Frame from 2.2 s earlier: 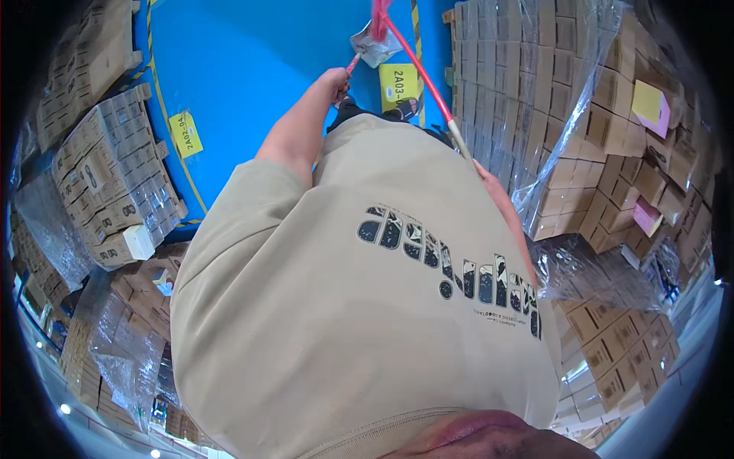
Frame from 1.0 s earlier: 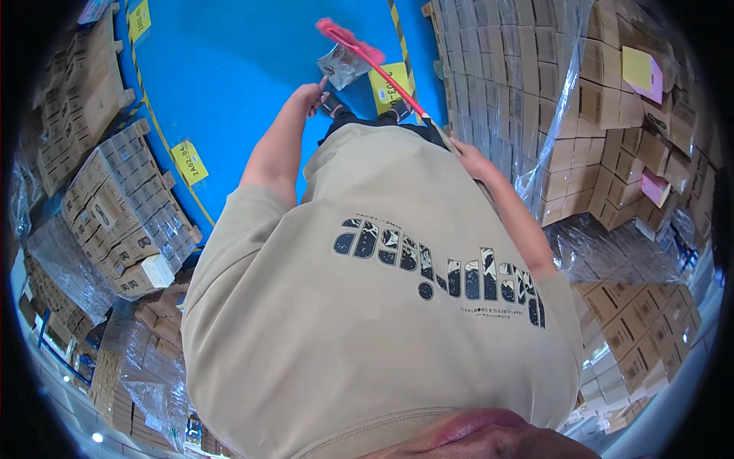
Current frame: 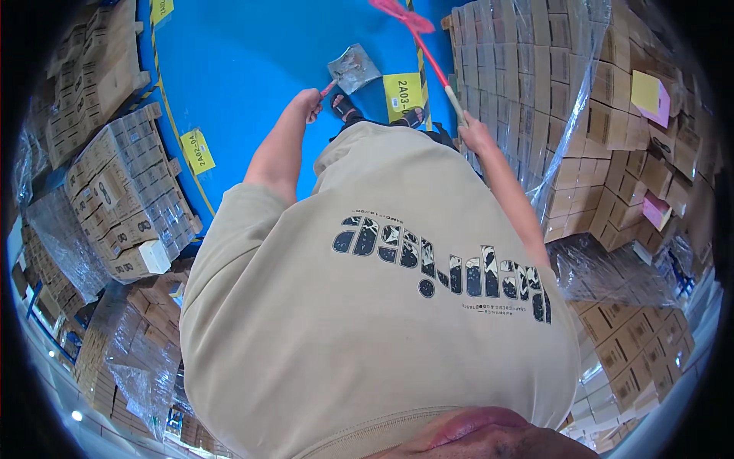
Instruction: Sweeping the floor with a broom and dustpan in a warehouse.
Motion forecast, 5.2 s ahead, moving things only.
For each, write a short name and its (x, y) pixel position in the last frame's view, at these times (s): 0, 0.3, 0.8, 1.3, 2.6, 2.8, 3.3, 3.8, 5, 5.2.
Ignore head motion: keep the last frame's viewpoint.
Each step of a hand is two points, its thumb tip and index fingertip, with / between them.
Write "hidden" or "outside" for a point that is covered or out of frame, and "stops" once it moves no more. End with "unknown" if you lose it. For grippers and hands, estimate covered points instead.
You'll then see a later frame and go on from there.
red broom with long handle: (435, 65) (407, 84) (432, 78) (447, 116) (395, 83) (372, 81) (401, 74) (362, 82) (405, 79) (435, 84)
metal dustpan with red handle: (350, 71) (346, 71) (349, 70) (326, 72) (317, 66) (312, 69) (312, 72) (304, 79) stops
left hand: (322, 98)/(321, 101) (318, 97)/(317, 101) (314, 103)/(313, 107) (292, 110)/(292, 113) (288, 89)/(284, 93) (290, 89)/(286, 93) (278, 101)/(274, 105) (279, 103)/(276, 106) (272, 111)/(268, 116) (273, 111)/(269, 116)
right hand: (462, 127)/(468, 110) (457, 152)/(456, 133) (482, 171)/(484, 151) (497, 199)/(492, 178) (445, 153)/(448, 140) (437, 151)/(437, 139) (450, 143)/(454, 128) (435, 150)/(431, 136) (465, 155)/(467, 139) (480, 163)/(485, 147)

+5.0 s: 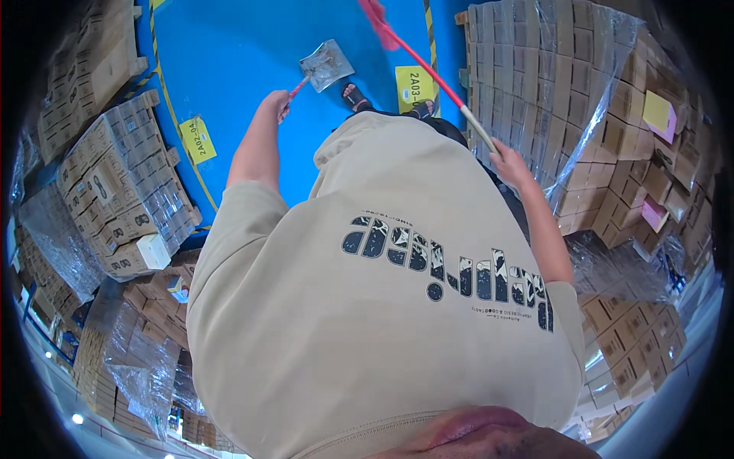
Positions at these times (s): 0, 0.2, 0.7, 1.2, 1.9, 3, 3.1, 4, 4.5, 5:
red broom with long handle: (436, 77) (462, 84) (416, 86) (407, 67) (365, 79) outside outside outside outside outside
metal dustpan with red handle: (322, 68) (322, 67) (323, 65) (317, 70) (296, 85) (293, 62) (291, 47) outside outside outside
left hand: (292, 99)/(288, 104) (292, 99)/(288, 104) (289, 96)/(285, 101) (276, 105)/(273, 110) (274, 120)/(272, 125) (282, 124)/(282, 127) (279, 111)/(279, 113) (231, 43)/(232, 45) (219, 12)/(217, 14) outside
right hand: (491, 157)/(492, 141) (502, 164)/(506, 149) (469, 157)/(470, 142) (470, 141)/(472, 123) (447, 135)/(440, 126) (426, 51)/(427, 39) (432, 39)/(433, 23) (457, 26)/(459, 25) (461, 42)/(469, 44) (506, 48)/(506, 50)

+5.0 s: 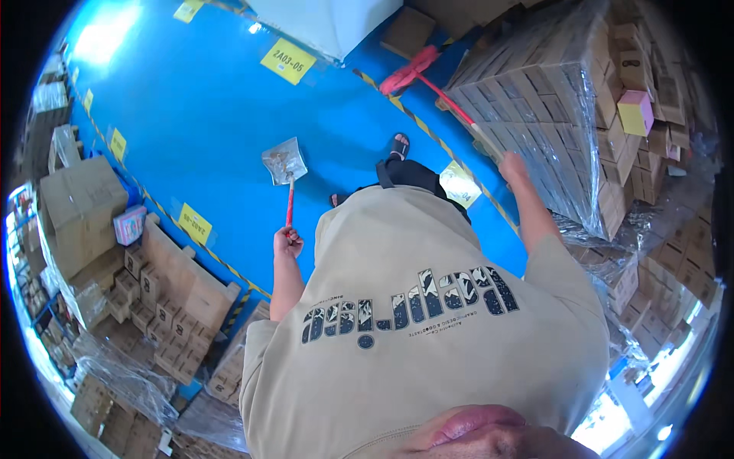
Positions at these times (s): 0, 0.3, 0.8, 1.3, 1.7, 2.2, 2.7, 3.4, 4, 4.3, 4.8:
red broom with long handle: (447, 100) (438, 85) (458, 79) (464, 57) (445, 82) (435, 90) (456, 66) (423, 114) (428, 98) (434, 107) (438, 131)
metal dustpan with red handle: (286, 164) (307, 130) (326, 96) (324, 92) (320, 90) (324, 87) (318, 95) (316, 91) (322, 97) (319, 103) (341, 93)
left hand: (290, 226)/(290, 227) (300, 193)/(299, 194) (309, 161)/(308, 164) (289, 159)/(288, 161) (292, 150)/(291, 152) (293, 140)/(291, 142) (282, 156)/(281, 158) (284, 143)/(283, 144) (286, 147)/(285, 149) (290, 153)/(288, 154) (309, 146)/(308, 147)
right hand: (503, 163)/(503, 159) (495, 158)/(498, 153) (490, 172)/(496, 173) (471, 103)/(473, 116) (460, 140)/(456, 152) (463, 167)/(455, 183) (462, 101)/(459, 115) (441, 177)/(431, 194) (448, 156)/(433, 167) (454, 170)/(445, 186) (470, 221)/(465, 238)

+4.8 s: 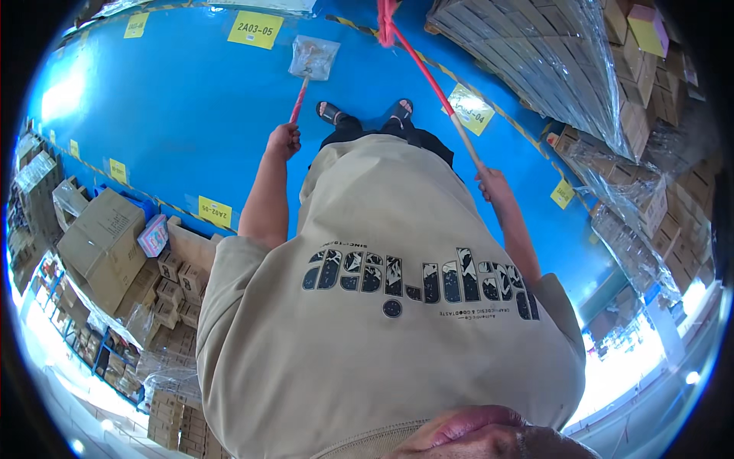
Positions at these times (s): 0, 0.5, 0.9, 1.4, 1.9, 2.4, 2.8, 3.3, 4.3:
red broom with long handle: (428, 76) (446, 78) (427, 81) (423, 87) (418, 84) (420, 80) (429, 80) (397, 99) (296, 62)
metal dustpan with red handle: (312, 61) (359, 68) (358, 70) (357, 74) (350, 79) (347, 81) (339, 90) (334, 95) (258, 121)
left hand: (295, 125)/(295, 126) (333, 99)/(331, 103) (341, 90)/(344, 95) (340, 88)/(337, 107) (328, 109)/(332, 113) (322, 111)/(326, 115) (315, 128)/(319, 132) (318, 127)/(322, 131) (270, 169)/(272, 170)
right hand: (480, 165)/(479, 182) (493, 139)/(495, 134) (483, 143)/(483, 136) (498, 162)/(496, 155) (479, 148)/(479, 142) (494, 150)/(493, 143) (486, 140)/(486, 129) (482, 156)/(478, 153) (373, 84)/(376, 72)

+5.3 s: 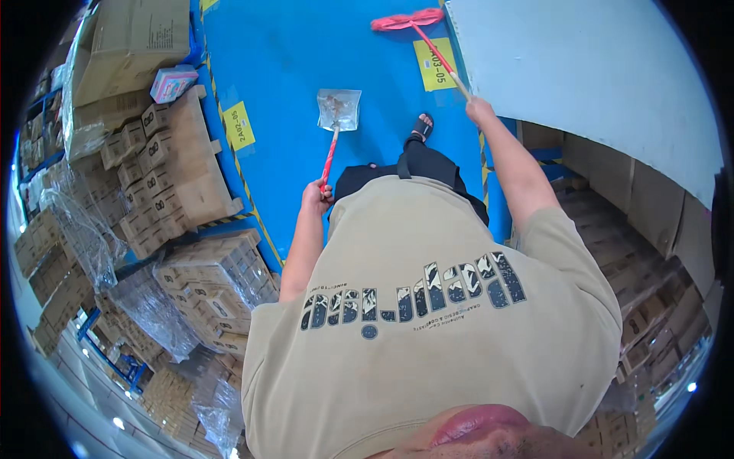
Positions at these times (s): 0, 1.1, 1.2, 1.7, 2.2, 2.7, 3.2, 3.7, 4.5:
red broom with long handle: (438, 55) (433, 187) (436, 177) (444, 173) (457, 210) (485, 222) (462, 215) (490, 205) (457, 211)
metal dustpan with red handle: (338, 112) (363, 119) (358, 122) (352, 129) (380, 132) (396, 129) (407, 138) (395, 135) (400, 141)
left hand: (322, 177)/(325, 181) (309, 158)/(311, 162) (309, 162)/(311, 165) (310, 178)/(312, 180) (326, 170)/(327, 173) (340, 162)/(340, 166) (347, 158)/(345, 162) (341, 162)/(339, 165) (349, 160)/(347, 166)
right hand: (469, 100)/(469, 98) (431, 263)/(432, 261) (439, 255)/(442, 254) (447, 234)/(447, 235) (452, 288)/(455, 284) (460, 274)/(466, 264) (438, 267)/(444, 260) (463, 242)/(464, 238) (435, 271)/(442, 261)

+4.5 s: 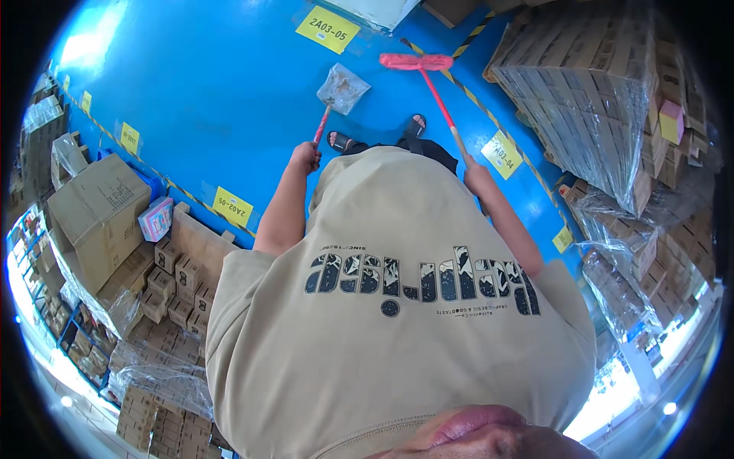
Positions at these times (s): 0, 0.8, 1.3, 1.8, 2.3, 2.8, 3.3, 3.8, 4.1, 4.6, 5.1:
red broom with long handle: (440, 104) (449, 103) (472, 103) (482, 114) (454, 98) (436, 107) (443, 99) (427, 116) (428, 112) (422, 119) (446, 102)
metal dustpan with red handle: (341, 92) (342, 102) (365, 94) (378, 96) (375, 96) (370, 95) (369, 95) (360, 105) (356, 106) (353, 111) (354, 111)
left hand: (316, 142)/(318, 148) (319, 150)/(321, 154) (335, 138)/(337, 142) (351, 126)/(355, 130) (358, 123)/(360, 128) (357, 113)/(358, 119) (350, 118)/(353, 123) (341, 132)/(346, 135) (336, 134)/(342, 136) (331, 142)/(332, 146) (331, 145)/(334, 149)
right hand: (469, 170)/(469, 158) (491, 171)/(488, 155) (499, 176)/(501, 160) (515, 174)/(514, 164) (509, 158)/(511, 149) (485, 168)/(486, 168) (500, 167)/(501, 158) (485, 171)/(486, 170) (495, 173)/(494, 177) (482, 172)/(484, 171) (507, 165)/(506, 166)

